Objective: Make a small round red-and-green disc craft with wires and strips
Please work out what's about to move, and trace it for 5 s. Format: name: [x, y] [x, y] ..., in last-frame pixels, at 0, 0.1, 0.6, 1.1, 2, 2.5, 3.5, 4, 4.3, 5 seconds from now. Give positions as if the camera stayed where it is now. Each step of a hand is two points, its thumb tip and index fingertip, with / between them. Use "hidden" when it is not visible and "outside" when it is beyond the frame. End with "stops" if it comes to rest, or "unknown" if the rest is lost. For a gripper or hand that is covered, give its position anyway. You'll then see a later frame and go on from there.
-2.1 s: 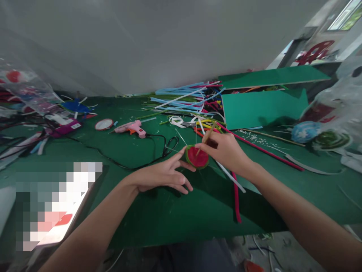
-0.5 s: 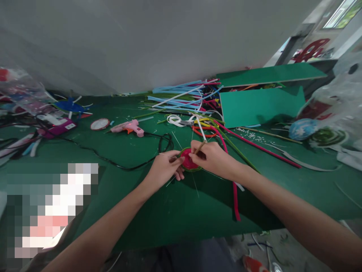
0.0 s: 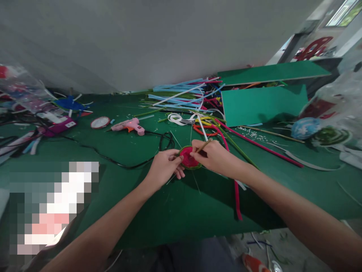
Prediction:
red-and-green disc with wire spokes: [190, 157] [190, 157] [190, 158] [190, 158] [191, 156] [194, 148] [192, 160] stops
thin wooden stick: [201, 147] [201, 148] [201, 146] [200, 148] [205, 141] [208, 136] [201, 144] [202, 147] stops
left hand: [184, 158]/[189, 156] [184, 158]/[189, 156] [185, 157]/[189, 154] [184, 157]/[189, 154] [190, 157]/[187, 148] [178, 150]/[181, 146] [187, 159]/[187, 152] stops
right hand: [192, 153]/[199, 156] [192, 154]/[200, 156] [191, 153]/[198, 156] [190, 154]/[198, 158] [192, 152]/[195, 155] [197, 139]/[199, 148] [193, 150]/[202, 161] [193, 154]/[196, 160] [195, 156]/[196, 160] [196, 157]/[196, 160]

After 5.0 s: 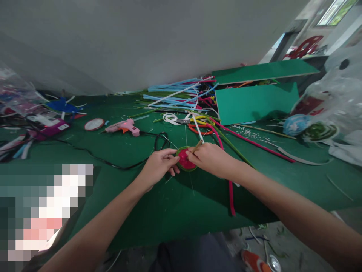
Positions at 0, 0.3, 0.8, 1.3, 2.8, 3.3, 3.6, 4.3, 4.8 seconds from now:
left hand: [182, 157]/[181, 151] [182, 157]/[181, 151] [178, 166]/[184, 152] [175, 150]/[179, 150] [176, 154]/[180, 150] [180, 157]/[183, 152] [182, 161]/[185, 151] [184, 159]/[185, 159] [184, 158]/[184, 158]
right hand: [191, 156]/[191, 159] [193, 157]/[190, 158] [189, 150]/[202, 161] [189, 151]/[199, 160] [194, 157]/[192, 156] [195, 158]/[191, 157] [186, 154]/[193, 157] [185, 152]/[196, 163] [186, 152]/[193, 163]

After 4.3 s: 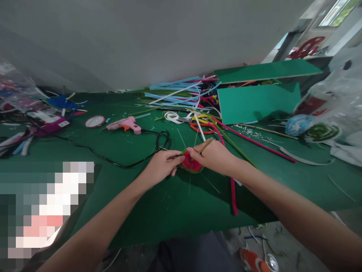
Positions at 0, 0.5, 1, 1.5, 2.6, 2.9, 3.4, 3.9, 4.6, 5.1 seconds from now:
red-and-green disc with wire spokes: [192, 161] [192, 161] [193, 156] [190, 151] [193, 162] [196, 165] stops
thin wooden stick: [204, 147] [203, 148] [208, 143] [209, 139] [202, 148] [201, 155] [205, 148] [207, 145] [207, 145] [207, 150]
left hand: [186, 157]/[187, 157] [186, 157]/[186, 156] [183, 164]/[191, 160] [176, 156]/[181, 148] [185, 156]/[185, 153] [188, 155]/[187, 157] [189, 160]/[188, 159] stops
right hand: [188, 150]/[199, 161] [188, 151]/[195, 161] [190, 146]/[201, 156] [190, 146]/[199, 149] [187, 148]/[194, 154] [193, 145]/[193, 156] [211, 127]/[200, 156] [212, 126]/[207, 158] [209, 127]/[209, 158] [208, 133]/[211, 163]

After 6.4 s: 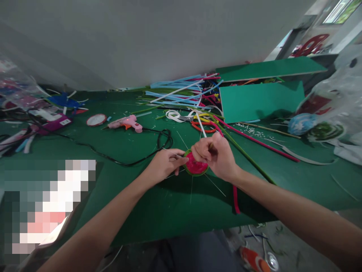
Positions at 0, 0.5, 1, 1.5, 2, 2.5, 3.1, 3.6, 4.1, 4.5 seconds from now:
red-and-green disc with wire spokes: [196, 163] [196, 164] [196, 163] [196, 163] [196, 163] [195, 163] [197, 144] [193, 151] [194, 161] [193, 162]
thin wooden stick: [209, 149] [208, 152] [210, 149] [208, 147] [207, 148] [206, 148] [222, 135] [214, 133] [203, 142] [203, 148]
left hand: [191, 159]/[190, 158] [190, 159]/[191, 159] [190, 160]/[189, 159] [190, 159]/[190, 159] [191, 161]/[190, 160] [191, 161]/[190, 160] [179, 156]/[187, 152] [178, 148]/[183, 146] [184, 150]/[186, 152] [188, 157]/[187, 158]
right hand: [213, 131]/[213, 160] [190, 143]/[196, 157] [194, 152]/[210, 160] [194, 151]/[208, 158] [194, 153]/[200, 160] [193, 150]/[200, 160] [200, 133]/[215, 146] [196, 141]/[206, 150] [194, 153]/[202, 159] [193, 156]/[203, 166]

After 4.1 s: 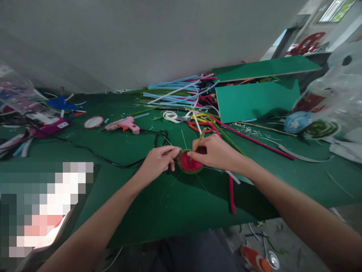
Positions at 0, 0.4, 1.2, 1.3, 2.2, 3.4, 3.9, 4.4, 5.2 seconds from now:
thin wooden stick: [199, 142] [199, 149] [197, 147] [197, 147] [198, 149] [197, 141] [195, 144] [204, 150] [203, 151]
left hand: [180, 150]/[183, 153] [184, 158]/[184, 159] [185, 159]/[185, 162] [185, 159]/[184, 162] [184, 157]/[184, 160] [177, 156]/[181, 151] [181, 151]/[183, 153] [184, 159]/[186, 158] [186, 161]/[187, 160]
right hand: [190, 153]/[198, 159] [190, 157]/[199, 167] [187, 158]/[196, 167] [187, 158]/[196, 167] [188, 158]/[197, 164] [189, 152]/[190, 155] [186, 152]/[190, 158] [192, 152]/[188, 160] [190, 155]/[195, 163]

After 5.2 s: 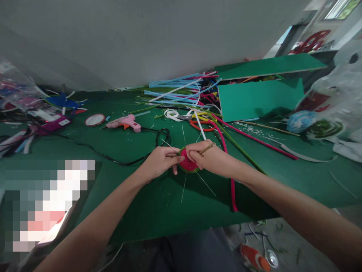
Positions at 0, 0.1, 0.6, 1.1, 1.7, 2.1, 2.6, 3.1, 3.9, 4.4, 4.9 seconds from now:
thin wooden stick: [205, 150] [204, 149] [203, 149] [205, 149] [203, 144] [200, 144] [199, 144] [204, 141] [199, 141] [200, 144] [196, 144]
left hand: [187, 159]/[188, 158] [187, 159]/[188, 158] [186, 157]/[187, 157] [185, 156]/[185, 153] [184, 153]/[184, 152] [184, 157]/[185, 154] [184, 158]/[184, 153] [175, 152]/[182, 150] [181, 151]/[183, 150] [183, 155]/[184, 152] [183, 155]/[182, 152]
right hand: [192, 154]/[197, 162] [191, 154]/[196, 162] [185, 150]/[188, 151] [191, 148]/[201, 162] [189, 147]/[201, 161] [188, 148]/[196, 158] [191, 150]/[191, 154] [189, 145]/[200, 158] [187, 149]/[199, 157] [187, 150]/[193, 159] [186, 151]/[192, 159]

